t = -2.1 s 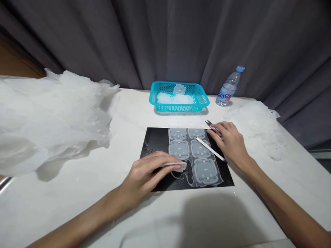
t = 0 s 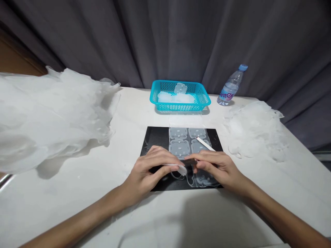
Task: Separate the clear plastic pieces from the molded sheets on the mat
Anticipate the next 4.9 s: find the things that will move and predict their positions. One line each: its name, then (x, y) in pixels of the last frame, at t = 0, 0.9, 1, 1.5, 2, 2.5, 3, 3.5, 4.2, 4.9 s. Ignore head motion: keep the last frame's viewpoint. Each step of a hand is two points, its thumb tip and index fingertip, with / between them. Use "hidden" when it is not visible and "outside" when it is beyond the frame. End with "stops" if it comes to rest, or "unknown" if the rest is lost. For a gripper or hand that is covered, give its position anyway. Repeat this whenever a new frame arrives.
pink-handled thread snips: (193, 163) (187, 166) stops
clear plastic piece: (179, 169) (179, 171) (179, 171) (178, 171) (177, 173) (178, 174) (177, 173) (176, 174) stops
left hand: (177, 168)/(183, 168) (177, 169)/(179, 171) (177, 169)/(180, 171) (176, 169)/(178, 171) (176, 171)/(176, 172) (176, 173)/(178, 175) (178, 172)/(180, 172) stops
right hand: (197, 164)/(184, 161) (192, 169)/(177, 161) (191, 169)/(177, 159) (190, 170)/(177, 158) (190, 170)/(177, 158) (192, 172)/(179, 157) (192, 172)/(178, 158) (191, 172)/(177, 158) stops

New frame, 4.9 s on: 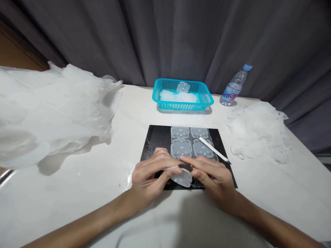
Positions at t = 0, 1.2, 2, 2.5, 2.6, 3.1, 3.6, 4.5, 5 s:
pink-handled thread snips: (189, 167) (201, 165) (197, 170) stops
left hand: (181, 169)/(184, 172) (177, 172)/(187, 167) (175, 176)/(186, 172) (173, 175)/(184, 170) (172, 175)/(183, 169) (170, 179)/(186, 172) (172, 178)/(185, 172) stops
right hand: (194, 171)/(179, 157) (205, 167)/(192, 159) (201, 172)/(189, 164) stops

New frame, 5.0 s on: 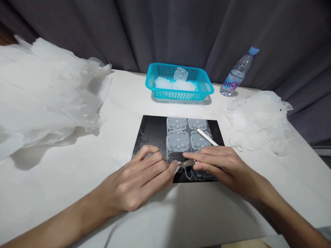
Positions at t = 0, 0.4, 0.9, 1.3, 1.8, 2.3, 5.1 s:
pink-handled thread snips: (191, 163) (191, 162) (194, 157) (197, 153) (192, 163) stops
right hand: (197, 167)/(184, 158) (198, 167)/(184, 158) (201, 159)/(187, 154) (203, 155)/(190, 152) (198, 168)/(185, 156) (198, 168)/(185, 157) (197, 166)/(184, 155)

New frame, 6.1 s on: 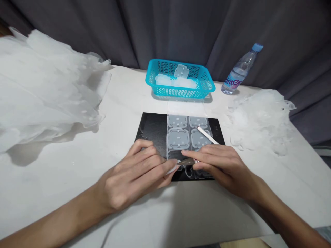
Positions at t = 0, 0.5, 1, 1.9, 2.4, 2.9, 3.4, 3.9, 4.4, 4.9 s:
pink-handled thread snips: (191, 161) (200, 144) (216, 120) (225, 128) stops
clear plastic piece: (173, 167) (173, 166) (170, 164) (175, 154) (179, 155) (181, 153) (181, 153) (281, 106) (290, 109) (282, 153)
left hand: (167, 164)/(173, 161) (167, 163)/(173, 160) (169, 162)/(173, 162) (172, 155)/(168, 148) (172, 154)/(173, 155) (170, 158)/(173, 157) (165, 153)/(172, 151) (173, 172)/(182, 173) (171, 172)/(176, 174) (175, 173)/(177, 175)
right hand: (196, 166)/(182, 155) (206, 148)/(193, 140) (219, 122)/(215, 119) (190, 149)/(186, 150) (187, 149)/(181, 151) (188, 148)/(181, 150) (191, 146)/(182, 149) (285, 101)/(282, 100) (296, 98)/(294, 105) (280, 155)/(285, 153)

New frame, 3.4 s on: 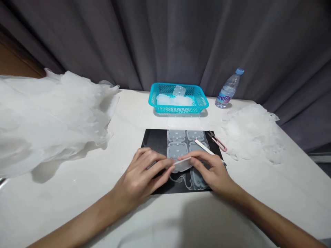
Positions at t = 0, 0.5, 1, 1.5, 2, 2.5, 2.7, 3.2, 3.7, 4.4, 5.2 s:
white craft knife: (208, 150) (208, 150) (208, 150) (208, 150) (210, 150) (205, 149) (211, 142) (229, 163) (232, 169) (232, 168) (226, 167)
clear plastic piece: (182, 165) (268, 118) (275, 121) (279, 161) hidden hidden hidden hidden hidden hidden hidden
clear molded plastic sheet: (188, 150) (188, 150) (188, 150) (188, 150) (188, 150) (189, 148) (188, 144) (184, 142) stops
left hand: (168, 166)/(173, 163) (175, 183)/(184, 184) (174, 183)/(179, 185) (177, 184)/(179, 186) (180, 180)/(188, 180) (199, 182)/(203, 158) (195, 176)/(201, 153) (189, 173)/(199, 160) (190, 191)/(199, 173) (188, 192)/(202, 169) (190, 197)/(199, 161)
right hand: (190, 158)/(183, 161) (270, 114)/(269, 113) (278, 112)/(278, 117) (277, 163)/(283, 162) (212, 158)/(211, 154) (211, 157)/(216, 157) (216, 149)/(217, 152) (209, 160)/(208, 165) (209, 169)/(206, 171) (211, 165)/(208, 167) (206, 166)/(203, 166)

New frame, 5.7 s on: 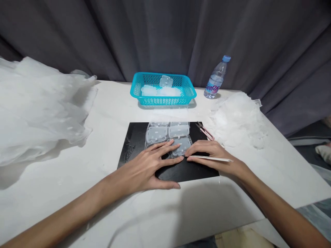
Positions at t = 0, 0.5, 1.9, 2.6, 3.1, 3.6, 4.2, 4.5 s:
white craft knife: (210, 158) (209, 159) (213, 158) (212, 159) (207, 169) (200, 169) (196, 174) (194, 173)
left hand: (177, 189)/(186, 157) (177, 189)/(185, 158) (175, 188)/(184, 157) (174, 185)/(185, 156) (173, 183)/(184, 158) (178, 160)/(174, 174) (179, 153)/(175, 156) (175, 154)/(172, 159)
right hand: (190, 160)/(186, 160) (189, 160)/(183, 161) (195, 156)/(191, 160) (195, 159)/(191, 161) (187, 160)/(184, 158) (184, 156)/(179, 149) (180, 159)/(177, 153) (178, 156)/(177, 153)

